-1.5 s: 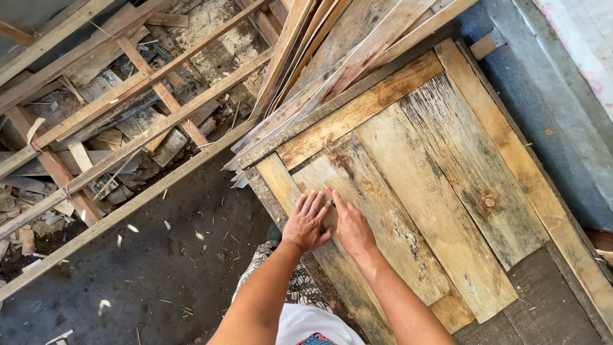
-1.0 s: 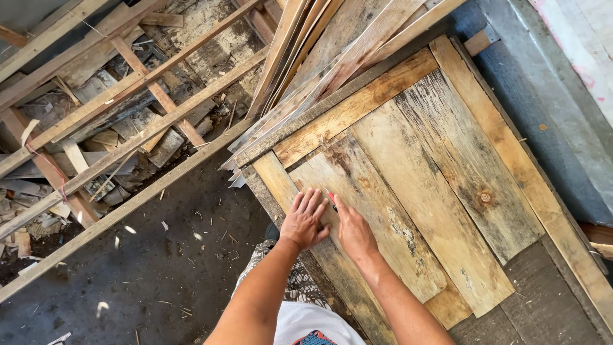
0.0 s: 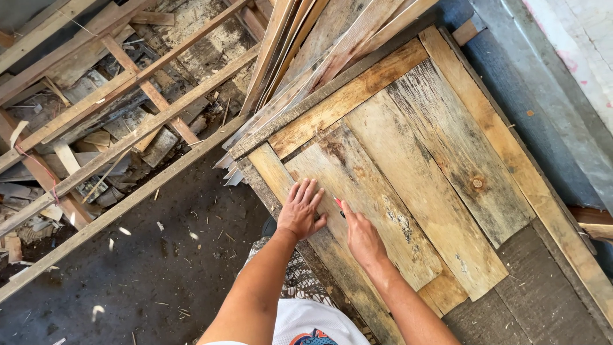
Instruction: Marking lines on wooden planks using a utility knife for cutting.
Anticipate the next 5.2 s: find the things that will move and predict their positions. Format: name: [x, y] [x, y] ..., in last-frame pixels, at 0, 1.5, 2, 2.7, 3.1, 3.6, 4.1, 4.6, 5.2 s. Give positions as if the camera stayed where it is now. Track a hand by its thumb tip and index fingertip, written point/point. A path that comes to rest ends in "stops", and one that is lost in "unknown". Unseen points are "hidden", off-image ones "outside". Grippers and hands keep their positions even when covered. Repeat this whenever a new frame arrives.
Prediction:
red utility knife: [340, 206] [357, 221] [358, 224] [359, 230] [356, 228] [358, 232] [361, 235] [370, 246] [372, 248]
left hand: [326, 215]/[320, 188] [325, 208]/[334, 183] [328, 210]/[339, 189] [338, 221]/[341, 198] [334, 218]/[338, 197] [335, 217]/[338, 196] [337, 214]/[337, 194] [334, 212]/[339, 193] [352, 237]/[351, 202]
right hand: [351, 225]/[346, 200] [365, 224]/[358, 218] [375, 239]/[358, 219] [373, 249]/[360, 226] [371, 246]/[359, 225] [368, 246]/[360, 227] [370, 251]/[363, 231] [380, 260]/[372, 243] [382, 262]/[374, 243]

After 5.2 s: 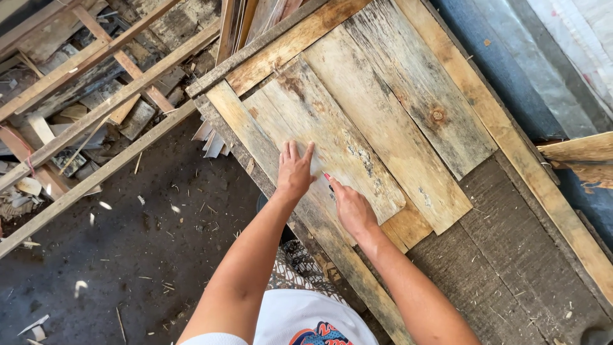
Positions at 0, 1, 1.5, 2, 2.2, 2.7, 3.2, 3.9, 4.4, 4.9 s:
red utility knife: [329, 181] [349, 206] [346, 205] [344, 209] [344, 209] [345, 212] [346, 215] [354, 222] [363, 233] [362, 235]
left hand: [314, 179]/[311, 141] [315, 181]/[312, 142] [319, 185]/[322, 156] [328, 200]/[321, 162] [327, 201]/[320, 165] [321, 196]/[323, 169] [322, 196]/[324, 173] [318, 195]/[325, 169] [319, 196]/[325, 170] [348, 224]/[333, 184]
right hand: [340, 195]/[332, 177] [362, 224]/[352, 204] [359, 222]/[348, 203] [357, 227]/[345, 204] [355, 227]/[345, 204] [358, 224]/[344, 206] [358, 229]/[347, 213] [366, 238]/[356, 219] [375, 250]/[366, 229] [374, 252]/[365, 231]

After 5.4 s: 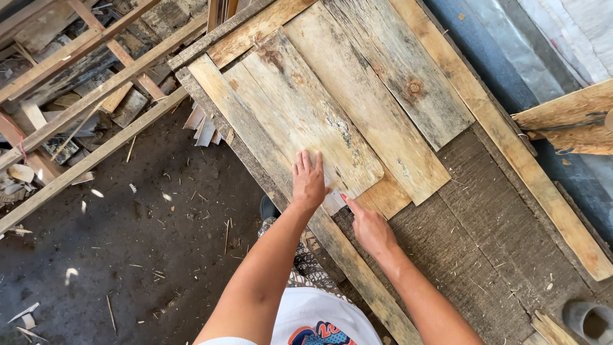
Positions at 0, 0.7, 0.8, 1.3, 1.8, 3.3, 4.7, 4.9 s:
red utility knife: [346, 200] [353, 211] [353, 211] [384, 211] [344, 193] [373, 186] [374, 176] [392, 185]
left hand: [330, 192]/[316, 150] [330, 192]/[316, 150] [330, 191]/[316, 150] [329, 195]/[316, 151] [327, 197]/[319, 150] [322, 199]/[310, 148] [296, 162]/[297, 142] [291, 147]/[291, 130]
right hand: [357, 219]/[349, 197] [364, 230]/[357, 209] [365, 232]/[358, 210] [386, 222]/[387, 214] [350, 205]/[351, 195] [372, 197]/[380, 194] [339, 187]/[356, 171] [362, 190]/[389, 177]

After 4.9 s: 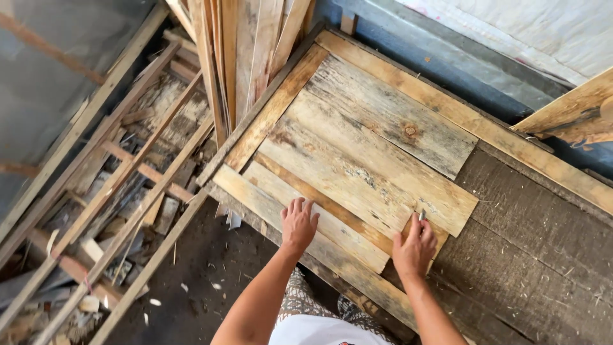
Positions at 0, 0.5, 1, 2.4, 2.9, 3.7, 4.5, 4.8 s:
red utility knife: [421, 220] [419, 233] [364, 182] [385, 171] [347, 226] [343, 228] [334, 240] [326, 242]
wide pale plank with dark stains: [339, 179] [334, 177] [331, 172] [371, 138] [366, 144] stops
narrow pale wood strip: [315, 217] [315, 217] [315, 217] [315, 217] [315, 217] [305, 215] [306, 217] [304, 223]
left hand: [318, 215]/[312, 200] [306, 209]/[304, 190] [305, 207]/[304, 184] [304, 204]/[304, 191] [298, 229]/[299, 195] [300, 229]/[300, 196] [297, 228]/[295, 196] [292, 229]/[289, 203]
right hand: [395, 233]/[416, 213] [410, 241]/[427, 234] [366, 189]/[371, 172] [383, 173]/[388, 169] [345, 228]/[349, 223] [340, 232]/[345, 231] [323, 248]/[337, 243] [315, 256]/[330, 234]

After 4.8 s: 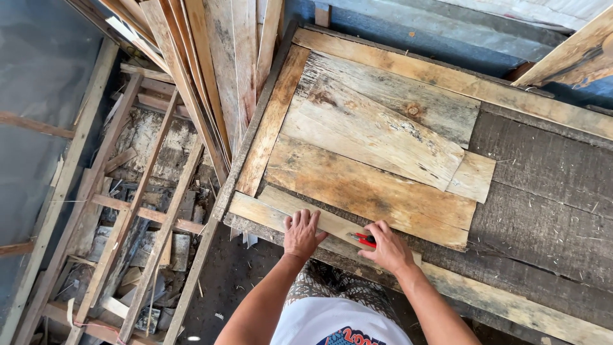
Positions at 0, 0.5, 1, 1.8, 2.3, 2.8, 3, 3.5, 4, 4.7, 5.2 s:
red utility knife: [365, 240] [364, 238] [360, 231] [357, 231] [357, 228] [358, 229] [359, 230] stops
left hand: [326, 235]/[317, 210] [332, 238]/[318, 208] [331, 237]/[319, 206] [332, 238]/[318, 206] [333, 239]/[319, 202] [333, 240]/[320, 201] [333, 240]/[320, 200] [334, 240]/[320, 200] [334, 239]/[321, 200] [334, 240]/[313, 198] [334, 242]/[314, 200]
right hand: [359, 256]/[366, 230] [358, 255]/[368, 225] [357, 247]/[364, 217] [353, 246]/[361, 215] [354, 244]/[360, 214] [357, 242]/[360, 216] [357, 244]/[359, 217] [358, 242]/[360, 218] [362, 239]/[361, 216] stops

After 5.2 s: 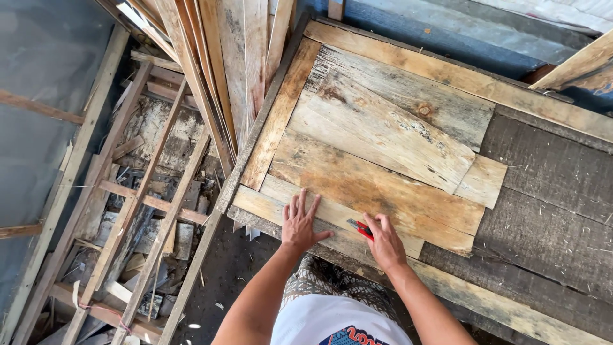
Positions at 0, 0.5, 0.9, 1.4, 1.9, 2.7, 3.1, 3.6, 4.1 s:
red utility knife: [363, 229] [362, 229] [364, 219] [307, 186] [281, 176] stops
left hand: [334, 237]/[317, 193] [309, 208]/[301, 195] [308, 207]/[290, 189] stops
right hand: [365, 238]/[365, 214] [363, 236]/[366, 214] [357, 225]/[367, 207] [315, 195]/[313, 185] [294, 188]/[285, 170] [291, 186]/[281, 167] [294, 186]/[280, 167] stops

